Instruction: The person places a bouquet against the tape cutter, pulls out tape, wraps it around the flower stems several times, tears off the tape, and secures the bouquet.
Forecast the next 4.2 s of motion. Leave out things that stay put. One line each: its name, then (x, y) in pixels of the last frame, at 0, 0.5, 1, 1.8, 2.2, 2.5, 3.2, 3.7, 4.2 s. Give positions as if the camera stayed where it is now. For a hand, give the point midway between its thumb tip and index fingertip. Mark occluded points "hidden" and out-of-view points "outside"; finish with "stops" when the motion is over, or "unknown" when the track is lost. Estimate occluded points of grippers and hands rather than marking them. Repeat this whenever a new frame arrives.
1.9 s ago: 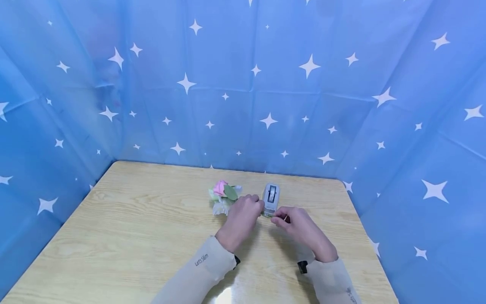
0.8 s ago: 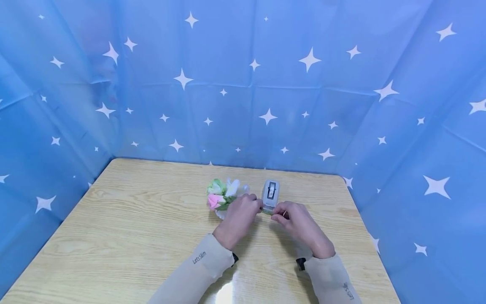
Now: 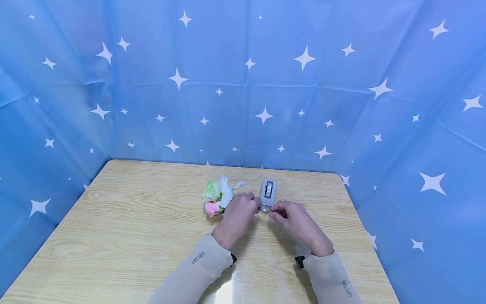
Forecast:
bouquet of pink, white and green flowers: (226, 198) (226, 198) (228, 197) (231, 196) (232, 194) stops

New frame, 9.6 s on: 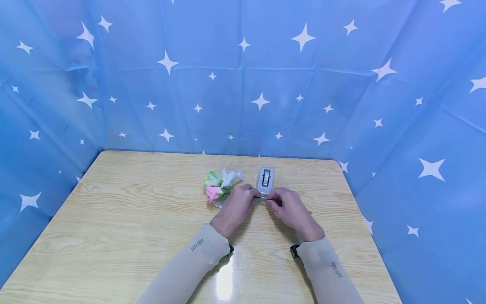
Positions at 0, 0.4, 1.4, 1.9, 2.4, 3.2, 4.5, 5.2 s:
bouquet of pink, white and green flowers: (229, 189) (228, 189) (228, 190) (229, 191) (226, 191) (225, 179) (236, 156) (236, 156)
left hand: (264, 197) (266, 199) (265, 200) (264, 202) (261, 200) (259, 191) (260, 181) (260, 182)
right hand: (273, 202) (274, 203) (274, 205) (274, 206) (271, 205) (269, 200) (266, 187) (263, 188)

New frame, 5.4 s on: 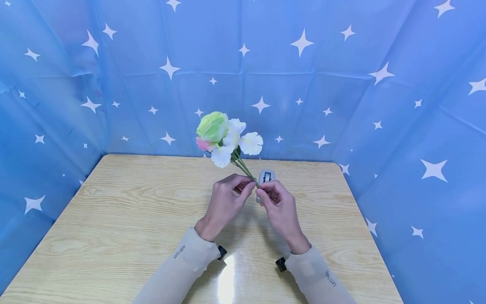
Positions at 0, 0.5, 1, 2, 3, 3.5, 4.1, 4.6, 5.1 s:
bouquet of pink, white and green flowers: (236, 156) (238, 158) (235, 160) (232, 162) (236, 162) (236, 161) (243, 161) (251, 158) (265, 155)

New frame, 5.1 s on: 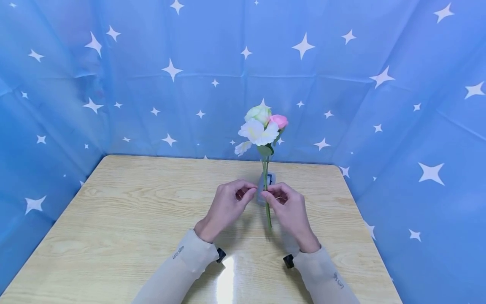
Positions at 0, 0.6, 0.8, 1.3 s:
bouquet of pink, white and green flowers: (266, 156) (290, 155) (295, 158) (301, 167)
left hand: (262, 190) (258, 188) (257, 187) (253, 186)
right hand: (270, 192) (292, 186) (298, 187) (305, 195)

